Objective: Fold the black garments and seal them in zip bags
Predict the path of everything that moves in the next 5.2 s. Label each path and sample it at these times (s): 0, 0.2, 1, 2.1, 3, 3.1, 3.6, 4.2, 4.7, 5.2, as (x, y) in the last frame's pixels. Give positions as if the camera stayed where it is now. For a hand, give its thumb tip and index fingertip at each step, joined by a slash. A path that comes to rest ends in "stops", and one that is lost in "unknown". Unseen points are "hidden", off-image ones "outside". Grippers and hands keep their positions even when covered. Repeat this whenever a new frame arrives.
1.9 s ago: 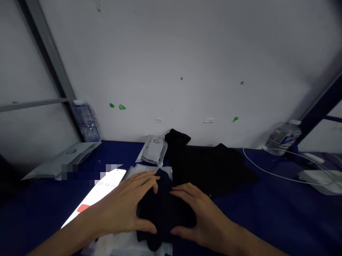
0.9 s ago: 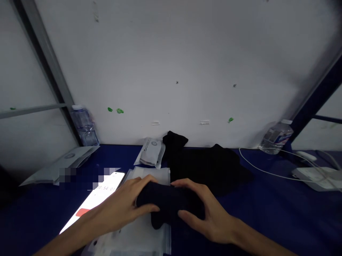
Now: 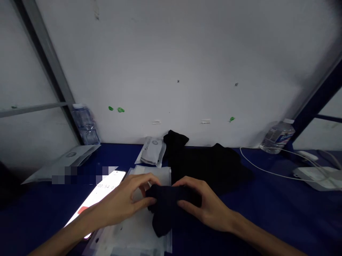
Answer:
dark navy garment: (170, 204) (171, 214) (170, 200) (165, 201) (162, 207) (164, 208) (165, 208) (175, 188) (190, 168) (191, 167)
translucent zip bag: (138, 224) (138, 224) (138, 224) (138, 224) (138, 224) (138, 224) (138, 224) (138, 224) (138, 224) (148, 209)
left hand: (155, 199)/(160, 189) (150, 201)/(153, 199) (158, 213)/(163, 185) (153, 204)/(157, 191) (153, 216)/(156, 197) (152, 218)/(157, 196) (151, 222)/(156, 199) (147, 185)/(148, 178) (152, 208)/(179, 204) (155, 209)/(166, 209)
right hand: (180, 202)/(175, 190) (176, 224)/(170, 195) (174, 212)/(173, 188) (174, 209)/(173, 190) (183, 213)/(171, 210) (183, 218)/(172, 208) (175, 221)/(174, 200) (189, 201)/(186, 188) (200, 174)/(197, 165) (202, 172)/(199, 163)

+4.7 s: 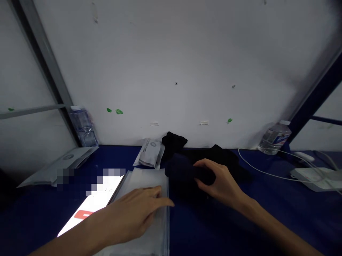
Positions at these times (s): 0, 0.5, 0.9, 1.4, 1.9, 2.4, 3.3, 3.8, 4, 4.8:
dark navy garment: (187, 171) (188, 169) (189, 174) (182, 198) (179, 199) (176, 200) (174, 206) (173, 206) (172, 213) (183, 217)
translucent zip bag: (140, 217) (143, 215) (140, 216) (141, 214) (144, 214) (146, 213) (144, 214) (141, 216) (142, 220) (172, 220)
left hand: (149, 212)/(176, 208) (152, 213)/(163, 212) (157, 200)/(160, 205) (151, 186)/(154, 195) (152, 191)/(160, 201) (149, 193)/(161, 204) (151, 192)/(162, 198) (150, 183)/(155, 189) (151, 186)/(153, 192) (158, 194)/(162, 195)
right hand: (197, 176)/(194, 167) (199, 174)/(196, 165) (199, 181)/(198, 173) (197, 199)/(187, 187) (186, 205)/(185, 189) (184, 208)/(178, 197) (180, 210)/(175, 196) (187, 192)/(179, 180) (189, 196)/(186, 192) (197, 182)/(207, 188)

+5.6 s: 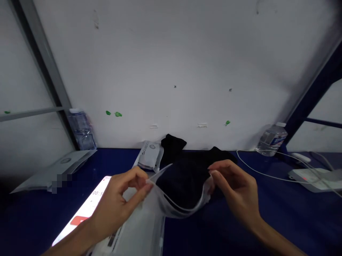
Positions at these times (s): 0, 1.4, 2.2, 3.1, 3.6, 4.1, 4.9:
dark navy garment: (183, 185) (175, 193) (173, 193) (173, 193) (172, 195) (174, 198) (174, 201)
translucent zip bag: (179, 201) (177, 202) (175, 202) (175, 198) (173, 197) (174, 202) (175, 205)
left hand: (150, 185)/(147, 190) (158, 201)/(156, 205) (158, 198)/(146, 204) (156, 188)/(149, 187) (154, 187)/(145, 191) (152, 194)/(147, 198) (154, 190)/(147, 195)
right hand: (209, 172)/(209, 172) (194, 199)/(192, 199) (194, 197)/(192, 197) (202, 176)/(201, 176) (199, 180)/(202, 180) (199, 178)/(198, 181) (198, 182)/(194, 187)

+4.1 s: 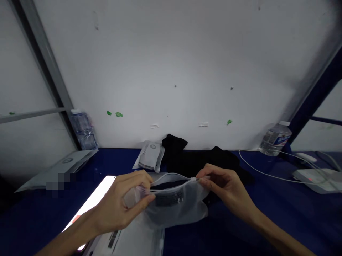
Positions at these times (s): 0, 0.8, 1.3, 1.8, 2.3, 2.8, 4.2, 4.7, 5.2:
dark navy garment: (173, 198) (174, 201) (175, 203) (174, 206) (175, 208) (174, 211) (178, 211) (175, 210) (176, 206)
translucent zip bag: (173, 202) (174, 205) (175, 206) (175, 210) (175, 211) (174, 212) (178, 214) (175, 213) (176, 209)
left hand: (151, 194)/(146, 198) (154, 190)/(146, 195) (154, 195)/(151, 198) (154, 198)/(148, 205) (156, 197)/(157, 198) (157, 195)/(152, 200) (157, 194)/(156, 195) (156, 193)/(155, 194) (154, 189)/(154, 193)
right hand: (199, 178)/(198, 181) (198, 182)/(194, 186) (195, 187)/(195, 190) (194, 186)/(190, 186) (188, 191)/(190, 190) (189, 192)/(193, 197) (195, 189)/(187, 194) (185, 189)/(185, 193) (185, 184)/(177, 189)

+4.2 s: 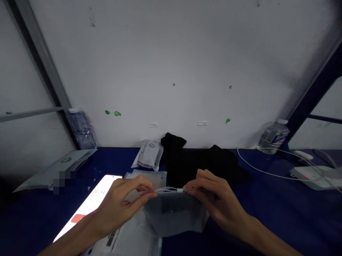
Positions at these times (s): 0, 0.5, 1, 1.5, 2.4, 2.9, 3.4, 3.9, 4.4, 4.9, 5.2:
dark navy garment: (175, 209) (173, 208) (173, 204) (172, 211) (171, 211) (171, 212) (174, 207) (171, 216) (177, 202) (181, 163) (175, 173)
translucent zip bag: (175, 212) (171, 211) (170, 208) (167, 213) (166, 215) (165, 215) (169, 209) (168, 216) (177, 201) (180, 164) (175, 173)
left hand: (155, 193)/(154, 193) (154, 192)/(153, 193) (152, 188)/(152, 191) (152, 190)/(152, 196) (152, 193)/(152, 196) (153, 194)/(149, 196) (148, 187)/(147, 192) (153, 191)/(154, 194) (146, 174)/(145, 180) (141, 168)/(143, 159) (140, 172)/(142, 165)
right hand: (193, 188)/(184, 193) (182, 187)/(182, 192) (183, 183)/(175, 187) (171, 188)/(175, 191) (174, 192)/(172, 193) (178, 189)/(167, 194) (184, 194)/(182, 194) (178, 199)/(173, 200) (192, 194)/(192, 195) (196, 163)/(193, 164) (185, 177)/(182, 169)

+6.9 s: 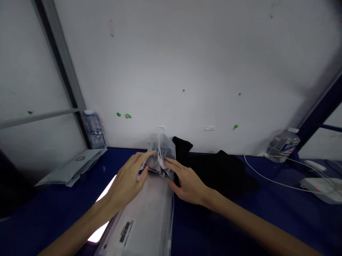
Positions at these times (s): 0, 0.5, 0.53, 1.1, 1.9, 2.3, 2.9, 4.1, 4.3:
translucent zip bag: (163, 155) (172, 155) (172, 159) stops
black garment: (182, 150) (182, 150) (182, 150) (183, 149) (198, 171) (198, 171) (211, 182) (205, 193) (207, 189)
left hand: (148, 167)/(155, 154) (147, 175)/(166, 167) (146, 176)/(166, 168) (145, 180)/(162, 164) (150, 181)/(162, 162) (154, 180)/(165, 165) (156, 175)/(162, 174) (154, 175)/(158, 177) (153, 172)/(159, 167)
right hand: (170, 180)/(163, 163) (189, 168)/(178, 156) (189, 166)/(179, 154) (178, 156)/(178, 153) (211, 153)/(208, 168) (197, 176)/(192, 170) (221, 162)/(225, 179) (198, 181)/(200, 177) (210, 172)/(206, 168)

